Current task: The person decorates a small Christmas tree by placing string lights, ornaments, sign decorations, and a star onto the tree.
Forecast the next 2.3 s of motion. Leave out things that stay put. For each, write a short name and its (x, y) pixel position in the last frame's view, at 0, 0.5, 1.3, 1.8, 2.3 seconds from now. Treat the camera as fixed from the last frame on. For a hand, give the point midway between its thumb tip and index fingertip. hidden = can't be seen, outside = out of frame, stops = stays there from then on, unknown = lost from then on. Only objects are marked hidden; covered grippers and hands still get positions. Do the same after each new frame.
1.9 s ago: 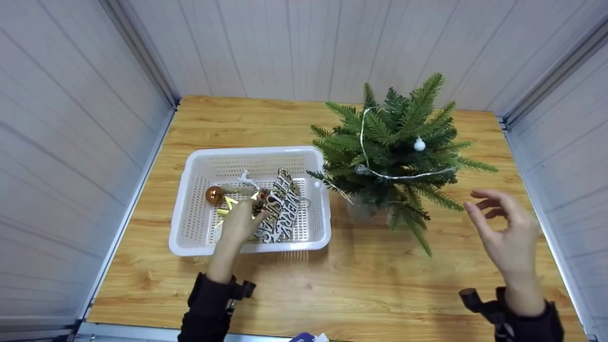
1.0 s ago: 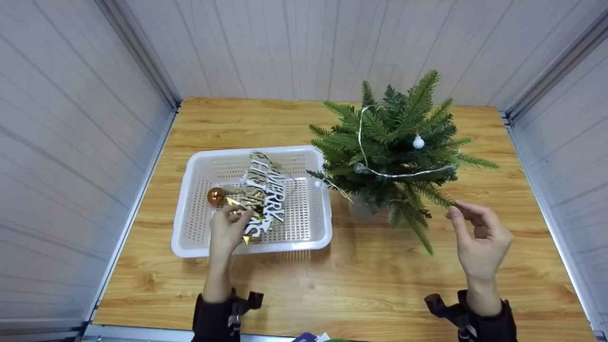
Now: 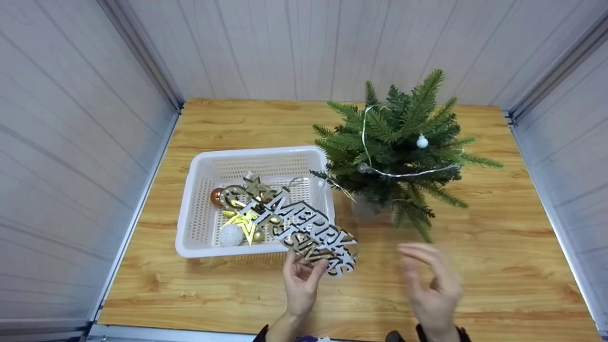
Merry Christmas sign: (299, 228) (323, 243) (356, 238) (380, 265) (401, 233)
left hand: (318, 251) (342, 257) (330, 235) (353, 236) (368, 176)

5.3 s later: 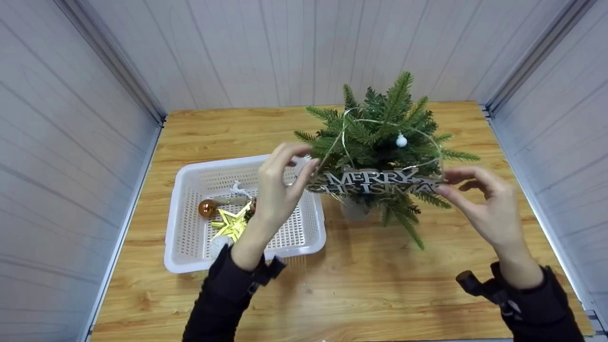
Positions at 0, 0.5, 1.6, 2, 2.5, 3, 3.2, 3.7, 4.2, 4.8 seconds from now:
Merry Christmas sign: hidden (374, 185) (367, 202) stops
shiny copper ball ornament: (207, 208) (207, 208) (207, 208) (207, 208) (207, 208) (210, 207) (211, 206) (213, 205) (228, 182) (294, 248)

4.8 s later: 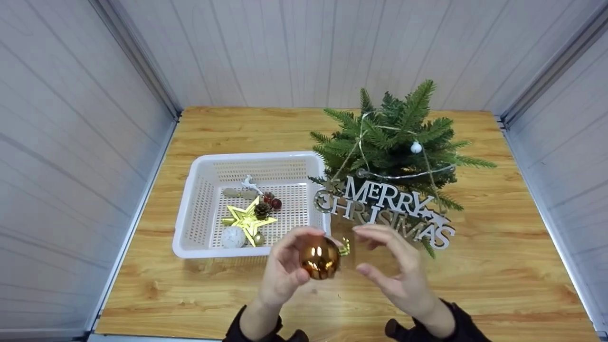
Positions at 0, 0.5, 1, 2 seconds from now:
shiny copper ball ornament: (320, 257) (329, 269) (323, 269) (370, 260)
left hand: (311, 248) (325, 263) (319, 265) (373, 256)
right hand: (358, 247) (352, 253) (364, 251) (370, 239)

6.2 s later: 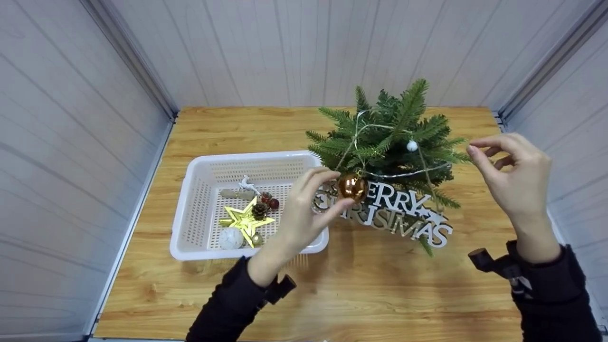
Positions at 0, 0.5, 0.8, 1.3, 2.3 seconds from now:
shiny copper ball ornament: hidden (353, 188) (330, 168) (332, 164) (343, 127)

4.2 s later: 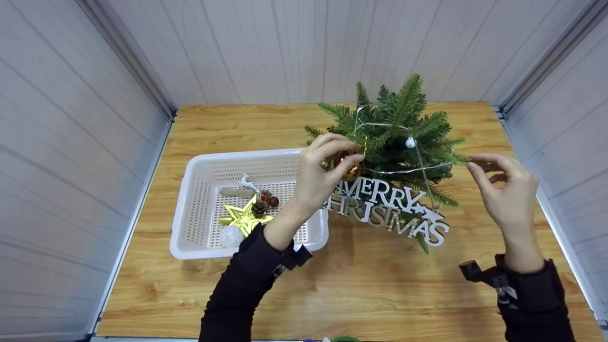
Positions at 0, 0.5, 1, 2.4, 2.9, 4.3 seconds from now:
shiny copper ball ornament: hidden (354, 161) (355, 161) (348, 183) (351, 184) (337, 166)

